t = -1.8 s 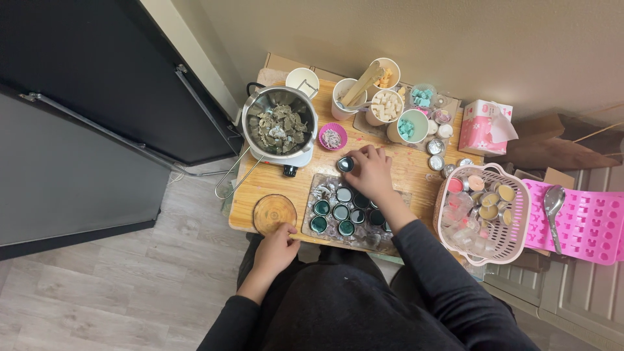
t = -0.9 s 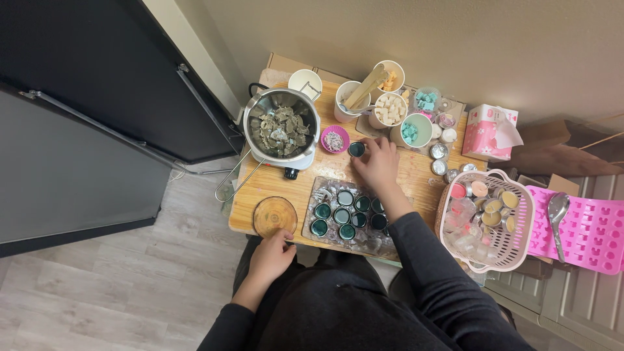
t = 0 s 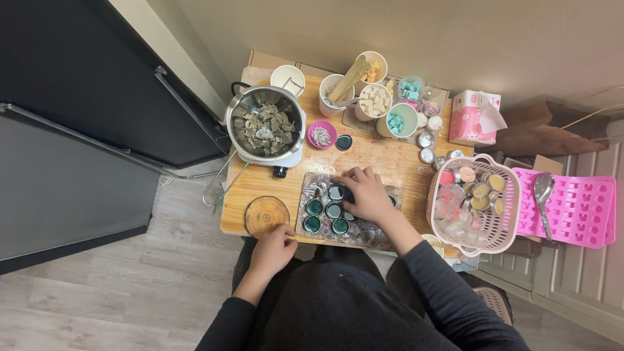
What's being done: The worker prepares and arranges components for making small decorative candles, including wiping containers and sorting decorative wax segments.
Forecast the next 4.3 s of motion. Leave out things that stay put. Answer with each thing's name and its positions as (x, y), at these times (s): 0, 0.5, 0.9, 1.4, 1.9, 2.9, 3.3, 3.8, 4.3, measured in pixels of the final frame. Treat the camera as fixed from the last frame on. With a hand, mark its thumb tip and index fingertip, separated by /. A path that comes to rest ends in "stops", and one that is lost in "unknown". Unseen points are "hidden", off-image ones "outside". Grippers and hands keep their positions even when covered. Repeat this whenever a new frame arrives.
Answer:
dark green tealight: (335, 192) (336, 194) (336, 193) (336, 193) (336, 192) (341, 180) (352, 167) (357, 155) (357, 149)
right hand: (346, 205)/(334, 180) (346, 206)/(335, 183) (347, 205)/(334, 185) (346, 204)/(334, 183) (345, 205)/(333, 184) (346, 193)/(341, 171) (354, 180)/(353, 159) (358, 168)/(361, 147) (356, 161)/(361, 142)

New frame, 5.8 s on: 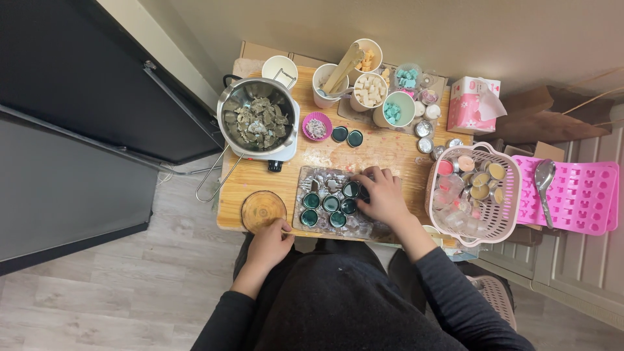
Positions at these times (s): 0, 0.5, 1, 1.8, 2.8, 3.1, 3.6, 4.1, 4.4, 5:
dark green tealight: (351, 189) (350, 189) (349, 189) (348, 187) (360, 164) (368, 156) (368, 147) (368, 141) stops
white paper tissue: (490, 104) (490, 104) (490, 104) (490, 104) (490, 104) (490, 104) (490, 104) (490, 104) (490, 104) (474, 102)
left hand: (292, 235)/(287, 230) (292, 237)/(286, 230) (291, 239)/(285, 232) (290, 242)/(285, 234) (290, 242)/(285, 236) (290, 241)/(285, 236) (290, 242)/(285, 237) (294, 239)/(289, 234) (302, 231)/(296, 229) (472, 142)/(470, 132)
right hand: (359, 203)/(353, 179) (358, 203)/(353, 179) (358, 201)/(349, 178) (354, 199)/(349, 178) (364, 176)/(365, 156) (369, 168)/(372, 149) (368, 159)/(374, 140) (376, 163)/(380, 140) (430, 145)/(443, 126) (481, 108)/(480, 104)

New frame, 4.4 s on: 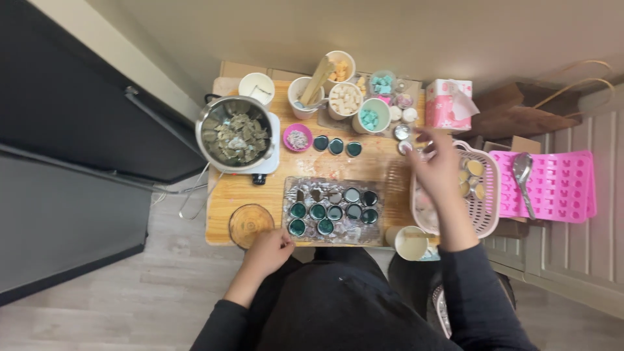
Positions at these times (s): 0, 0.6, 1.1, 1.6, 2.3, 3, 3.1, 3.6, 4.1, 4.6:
white paper tissue: (464, 104) (449, 103) (471, 99) (512, 101) (403, 180) (284, 211) (288, 205) (287, 210) (285, 215) (281, 213)
left hand: (293, 243)/(287, 242) (446, 143)/(444, 134) (458, 140)/(449, 123) (469, 120)/(469, 111) (401, 197)/(402, 186) (287, 218)/(282, 198) (288, 220)/(292, 210) (283, 220)/(275, 216) (280, 220)/(280, 206) (276, 217)/(277, 205)
right hand: (406, 149)/(417, 130) (454, 109)/(454, 105) (485, 102)/(469, 95) (623, 103)/(580, 92) (424, 194)/(427, 179) (308, 229)/(296, 216) (305, 218)/(301, 210) (308, 227)/(297, 225) (340, 203)/(352, 185) (341, 203)/(354, 188)

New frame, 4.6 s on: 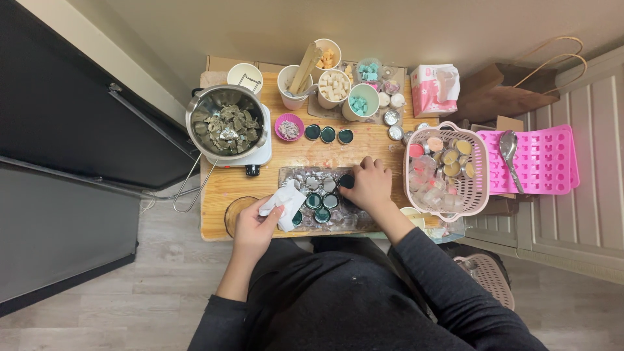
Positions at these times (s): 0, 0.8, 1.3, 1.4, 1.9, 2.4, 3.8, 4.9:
dark green tealight: (346, 181) (347, 179) (355, 159) (357, 155) (361, 141) (360, 136) stops
right hand: (343, 191)/(355, 175) (344, 189)/(355, 173) (353, 169)/(365, 155) (355, 165)/(367, 151) (359, 150)/(373, 138) (356, 146)/(370, 131) (377, 192)/(357, 175) (376, 191)/(356, 179)

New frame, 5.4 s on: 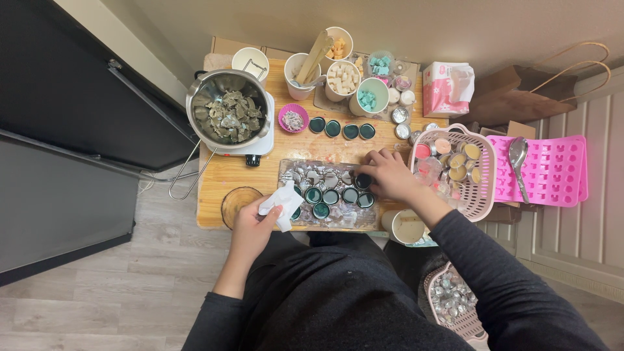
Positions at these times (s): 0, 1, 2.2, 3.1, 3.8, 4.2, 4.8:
dark green tealight: (363, 180) (341, 159) (315, 143) (312, 137) stops
white paper tissue: (282, 204) (277, 206) (264, 210) (261, 211) (264, 206) stops
left hand: (279, 208)/(279, 196) (275, 210)/(275, 199) (260, 214)/(259, 204) (260, 215)/(258, 204) (261, 210)/(260, 202) stops
right hand: (376, 189)/(357, 174) (347, 173)/(342, 152) (314, 155)/(320, 136) (308, 150)/(322, 134) (337, 191)/(331, 171) (334, 212)/(328, 185) (333, 210)/(329, 189)

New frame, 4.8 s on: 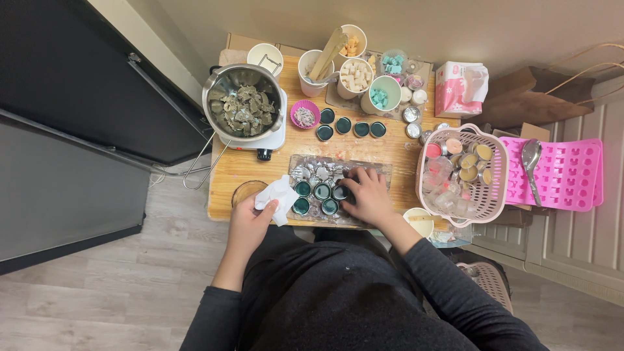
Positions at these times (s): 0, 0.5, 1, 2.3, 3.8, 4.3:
dark green tealight: (339, 192) (340, 190) (343, 172) (342, 141) (340, 135) (340, 135)
white paper tissue: (278, 197) (278, 198) (275, 199) (269, 206) (268, 204) (264, 207)
left hand: (276, 202)/(274, 192) (276, 202)/(274, 192) (273, 205)/(272, 195) (266, 210)/(265, 202) (266, 207)/(265, 200) (262, 212)/(259, 202)
right hand: (344, 205)/(341, 184) (344, 202)/(344, 181) (346, 185)/(347, 162) (340, 153)/(348, 134) (348, 140)/(359, 128) (340, 129)/(357, 113)

